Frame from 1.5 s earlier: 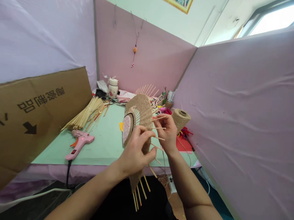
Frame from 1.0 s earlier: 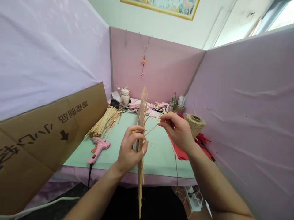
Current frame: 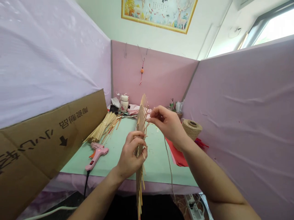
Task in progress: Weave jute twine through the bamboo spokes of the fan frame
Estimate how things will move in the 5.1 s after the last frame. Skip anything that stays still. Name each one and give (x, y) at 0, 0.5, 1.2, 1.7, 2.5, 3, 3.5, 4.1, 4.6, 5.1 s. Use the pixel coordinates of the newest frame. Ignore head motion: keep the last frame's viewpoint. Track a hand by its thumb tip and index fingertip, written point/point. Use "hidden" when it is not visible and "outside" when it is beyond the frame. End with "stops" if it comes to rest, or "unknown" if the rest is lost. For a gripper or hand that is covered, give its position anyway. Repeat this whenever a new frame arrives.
woven bamboo fan frame: (140, 136) (139, 136) (140, 136) (140, 136) (135, 140) (134, 139) (136, 137) (137, 136) (138, 137) (133, 138)
jute twine strand: (147, 121) (146, 126) (144, 105) (145, 114) (142, 135) (141, 138) (139, 104) (144, 106) (149, 122) (149, 125)
left hand: (143, 148)/(146, 148) (142, 147)/(142, 147) (140, 147)/(140, 147) (141, 148)/(141, 147) (122, 131)/(131, 139) (127, 111)/(133, 117) (123, 110)/(131, 120) (126, 111)/(133, 121) (128, 112)/(135, 119) unknown
right hand: (148, 119)/(152, 119) (146, 125)/(149, 123) (145, 102)/(146, 105) (146, 113)/(148, 115) (138, 115)/(140, 117) (137, 115)/(138, 118) (141, 105)/(140, 106) (135, 93)/(133, 91) (139, 107)/(140, 107) (138, 109)/(139, 112)

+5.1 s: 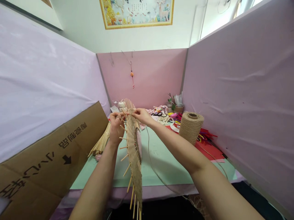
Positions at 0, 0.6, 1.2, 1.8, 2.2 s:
jute twine strand: (147, 127) (150, 128) (141, 111) (147, 124) (150, 117)
right hand: (132, 114)/(133, 116) (133, 113)/(135, 115) (123, 96)/(123, 97) (134, 112)/(136, 114) (136, 103)/(136, 105)

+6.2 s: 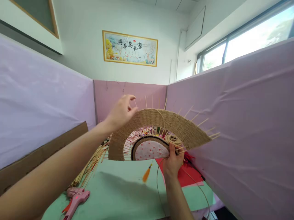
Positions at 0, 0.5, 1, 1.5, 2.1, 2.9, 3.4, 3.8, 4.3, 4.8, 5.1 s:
woven bamboo fan frame: (153, 128) (153, 134) (141, 146) (142, 152) (134, 153) (129, 154) (131, 151) (129, 151) (132, 151) stops
jute twine strand: (162, 118) (162, 118) (150, 176) (225, 179) (150, 147) (148, 146) (147, 145) (151, 152) (162, 137) (164, 165) (165, 165)
left hand: (135, 106)/(134, 98) (152, 113)/(154, 117) (144, 132)/(141, 136) (148, 139)/(146, 141) (144, 140)/(148, 139) (144, 142)/(147, 136) (144, 141)/(147, 138) (149, 140)/(148, 140) (149, 140)/(147, 141) (150, 139)/(148, 139) (155, 143)/(148, 138)
right hand: (172, 144)/(174, 146) (170, 150)/(172, 153) (145, 190)/(144, 194) (270, 213)/(269, 208) (150, 152)/(151, 147) (154, 149)/(153, 146) (155, 151)/(151, 147) (157, 157)/(154, 154) (165, 136)/(164, 138) (171, 169)/(169, 170) (170, 169)/(169, 169)

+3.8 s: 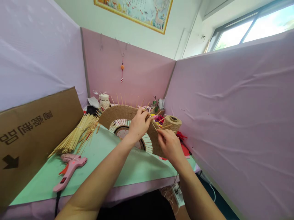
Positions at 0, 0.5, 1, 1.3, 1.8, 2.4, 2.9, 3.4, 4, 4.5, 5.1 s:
woven bamboo fan frame: (130, 125) (133, 126) (135, 125) (136, 125) (136, 124) (138, 124) (138, 124) (138, 124) (140, 124) (134, 118) (133, 118)
jute twine strand: (156, 129) (169, 115) (170, 143) (172, 142) (181, 134) (173, 146) (169, 147) (188, 145) (174, 153) (161, 141) (161, 142)
left hand: (153, 117)/(151, 117) (153, 117)/(150, 118) (155, 117)/(151, 116) (159, 120)/(151, 115) (162, 124)/(151, 113) (163, 124)/(152, 112) (164, 136)/(168, 125) (166, 136)/(164, 132) (169, 137)/(167, 130) (160, 122)/(158, 119) (161, 132)/(160, 125)
right hand: (160, 134)/(156, 131) (172, 114)/(170, 117) (172, 146)/(169, 146) (172, 146)/(169, 145) (182, 136)/(179, 137) (171, 151)/(169, 152) (167, 151)/(164, 150) (187, 148)/(185, 148) (172, 158)/(170, 162) (159, 143)/(157, 146) (159, 144)/(156, 145)

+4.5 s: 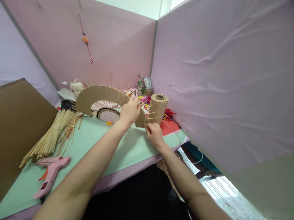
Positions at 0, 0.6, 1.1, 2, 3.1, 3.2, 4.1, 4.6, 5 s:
woven bamboo fan frame: (110, 105) (110, 106) (109, 107) (113, 105) (120, 110) (120, 110) (119, 113) stops
jute twine strand: (146, 125) (146, 126) (159, 123) (152, 130) (148, 136) (149, 136) (151, 137) (150, 134) (150, 137)
left hand: (143, 104)/(140, 102) (145, 115)/(144, 108) (147, 118)/(143, 111) (147, 115)/(143, 108) (143, 126)/(146, 127) (143, 126)/(146, 127) (148, 129)/(147, 130) (146, 128)/(146, 130) (145, 128)/(145, 130)
right hand: (146, 126)/(145, 129) (146, 127)/(144, 128) (160, 124)/(158, 124) (154, 132)/(151, 133) (150, 140)/(148, 137) (151, 140)/(148, 136) (153, 139)/(152, 141) (152, 134)/(151, 135) (151, 137)/(153, 141)

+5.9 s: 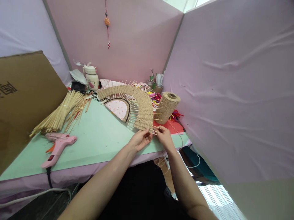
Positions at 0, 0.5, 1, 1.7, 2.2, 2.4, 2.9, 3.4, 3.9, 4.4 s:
jute twine strand: (154, 129) (154, 130) (155, 130) (157, 127) (155, 125) (154, 125) (153, 125) (154, 125) (154, 124) (159, 121)
left hand: (149, 129)/(150, 130) (150, 128)/(150, 130) (154, 132)/(153, 130) (150, 132)/(151, 132) (146, 131)/(150, 131) (146, 131)/(150, 131) (147, 133)/(149, 132) (147, 133)/(150, 133) (153, 126)/(151, 126) (149, 130)/(146, 132)
right hand: (153, 128)/(154, 131) (152, 128)/(154, 132) (154, 128)/(155, 132) (159, 125)/(158, 128) (155, 124)/(155, 126) (154, 124)/(153, 125) (152, 124)/(152, 127) (154, 123)/(153, 126) (154, 123)/(155, 126) (161, 119)/(161, 121)

